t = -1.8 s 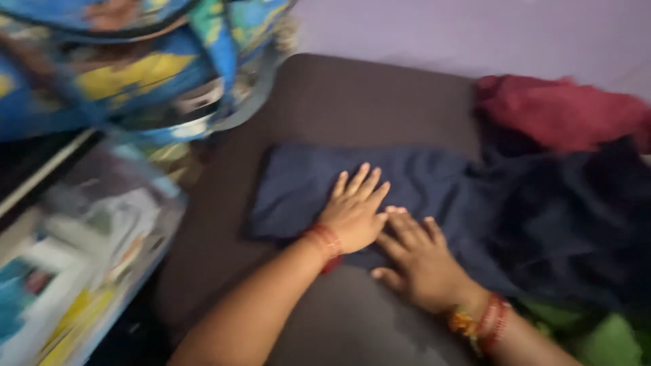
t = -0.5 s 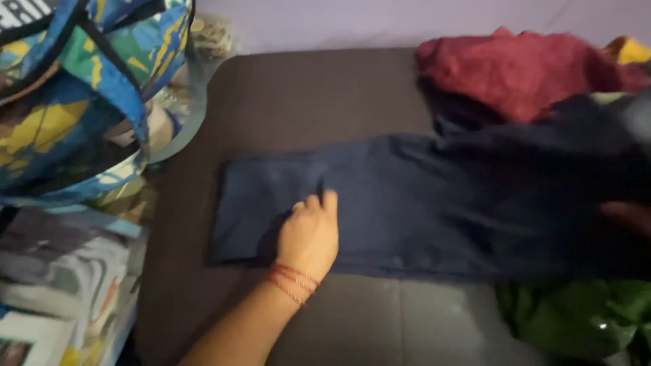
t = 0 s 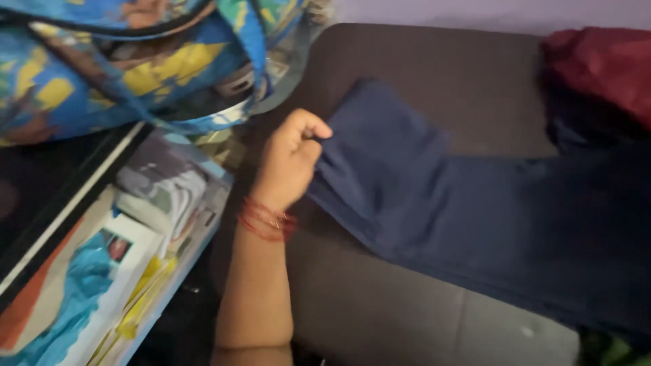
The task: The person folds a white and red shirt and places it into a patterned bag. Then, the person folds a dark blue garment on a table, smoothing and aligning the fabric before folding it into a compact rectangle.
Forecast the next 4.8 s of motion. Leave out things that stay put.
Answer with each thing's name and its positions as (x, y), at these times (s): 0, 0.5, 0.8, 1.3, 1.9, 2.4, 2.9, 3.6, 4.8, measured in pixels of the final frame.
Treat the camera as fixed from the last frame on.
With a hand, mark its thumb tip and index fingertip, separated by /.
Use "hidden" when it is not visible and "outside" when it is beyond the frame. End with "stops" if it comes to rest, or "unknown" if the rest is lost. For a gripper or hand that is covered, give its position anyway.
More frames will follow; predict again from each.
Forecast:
dark blue trousers: (493, 219) (445, 202) (446, 202) (462, 208) (478, 210) (481, 206) (498, 208) (470, 200) (546, 208)
left hand: (316, 149)/(326, 136) (387, 196)/(355, 170) (349, 180)/(343, 166) (417, 196)/(418, 172) (446, 227)/(447, 181) (409, 175)/(400, 138) (339, 167)/(305, 156) (260, 166)/(244, 161) (401, 173)/(386, 156)

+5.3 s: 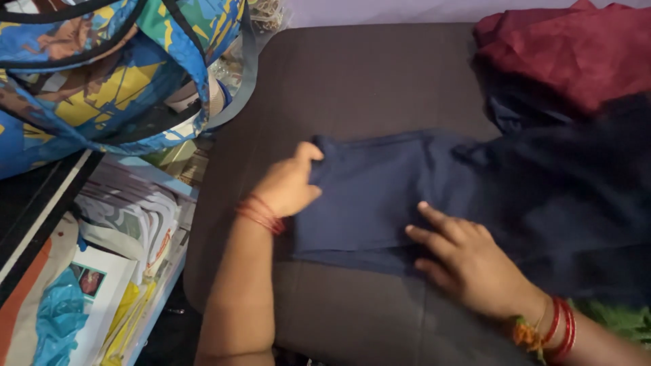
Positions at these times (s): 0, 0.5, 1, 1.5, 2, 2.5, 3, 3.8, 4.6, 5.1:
dark blue trousers: (473, 198) (434, 204) (428, 207) (423, 201) (415, 198) (407, 197) (421, 198) (433, 200) (418, 207) (421, 211)
left hand: (319, 190)/(315, 154) (394, 216)/(372, 166) (375, 228)/(377, 201) (288, 173)/(260, 154) (274, 184)/(259, 170) (273, 182)/(254, 161) (274, 169)/(258, 159) (385, 192)/(384, 152) (361, 176)/(348, 138) (380, 194)/(369, 153)
right hand: (422, 265)/(411, 227) (407, 296)/(393, 244) (424, 266)/(417, 218) (422, 262)/(416, 214) (420, 260)/(415, 214) (373, 269)/(358, 226) (364, 267)/(355, 220) (369, 288)/(363, 229) (460, 209)/(470, 163) (553, 167)/(584, 160)

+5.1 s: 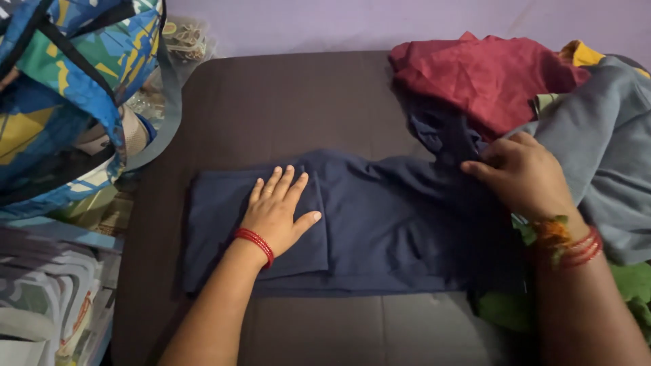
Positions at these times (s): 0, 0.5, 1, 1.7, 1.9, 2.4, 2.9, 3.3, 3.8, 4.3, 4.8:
dark blue trousers: (361, 224) (361, 221) (358, 220) (355, 221) (351, 222) (353, 222) (344, 223) (339, 205) (339, 212) (337, 216) (353, 213)
left hand: (319, 213)/(303, 173) (318, 211)/(302, 171) (317, 211)/(301, 171) (317, 210)/(302, 169) (318, 210)/(302, 169) (320, 208)/(303, 167) (318, 207)/(301, 167) (389, 206)/(386, 193) (389, 204)/(391, 193) (391, 212)/(400, 195) (424, 260)/(449, 223)
right hand: (467, 166)/(490, 157) (476, 164)/(484, 127) (487, 164)/(478, 139) (448, 188)/(436, 181) (404, 248)/(375, 225) (393, 248)/(370, 217) (384, 256)/(352, 230) (395, 274)/(366, 255) (467, 201)/(452, 183) (479, 172)/(481, 150) (472, 153)/(458, 139)

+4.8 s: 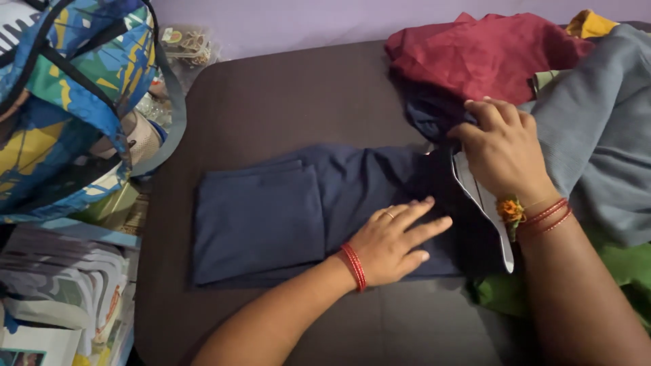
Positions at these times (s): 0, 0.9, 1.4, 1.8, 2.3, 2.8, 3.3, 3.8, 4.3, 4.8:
dark blue trousers: (351, 211) (353, 213) (351, 214) (349, 214) (355, 213) (363, 225) (363, 225) (364, 225) (361, 229) (359, 229)
left hand: (424, 255)/(446, 216) (427, 263)/(440, 220) (425, 262)/(439, 219) (423, 250)/(429, 206) (453, 244)/(457, 189) (427, 168)/(436, 135) (430, 173)/(443, 139) (443, 161)/(448, 139) (457, 177)/(448, 161) (453, 177)/(447, 154)
right hand: (468, 145)/(452, 133) (451, 147)/(443, 123) (487, 132)/(481, 118) (486, 134)/(493, 119) (500, 129)/(491, 105) (462, 177)/(472, 116) (464, 176)/(463, 114) (449, 173)/(457, 129) (455, 194)/(458, 122) (478, 187)/(454, 135)

